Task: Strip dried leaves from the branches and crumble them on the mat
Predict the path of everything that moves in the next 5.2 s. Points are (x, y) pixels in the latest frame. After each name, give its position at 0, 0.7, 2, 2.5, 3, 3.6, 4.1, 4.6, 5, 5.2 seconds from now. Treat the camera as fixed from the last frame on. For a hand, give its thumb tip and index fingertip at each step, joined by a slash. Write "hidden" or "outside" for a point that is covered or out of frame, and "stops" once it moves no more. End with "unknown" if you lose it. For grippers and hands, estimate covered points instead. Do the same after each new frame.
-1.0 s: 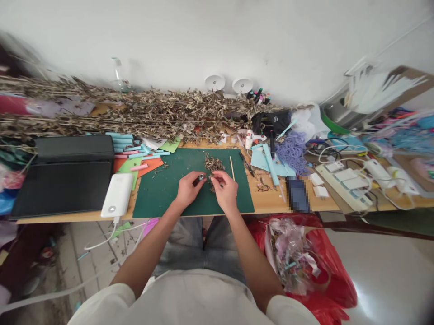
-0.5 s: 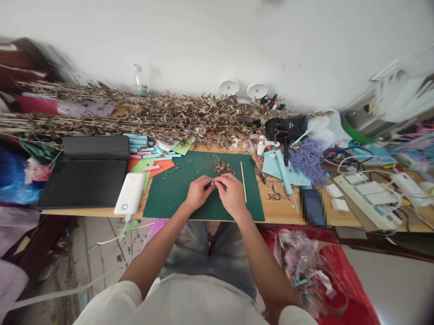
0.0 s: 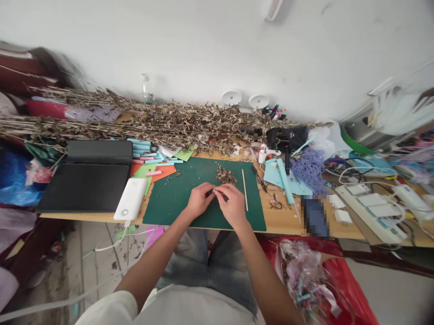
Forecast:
right hand: (218, 191)/(213, 189) (216, 188)/(213, 188) (216, 190)/(211, 190) (217, 191)/(215, 186) (216, 190)/(211, 190) (243, 185)/(244, 181) (224, 197)/(226, 189) (227, 186)/(222, 183) (232, 187)/(227, 183) (230, 188)/(226, 184)

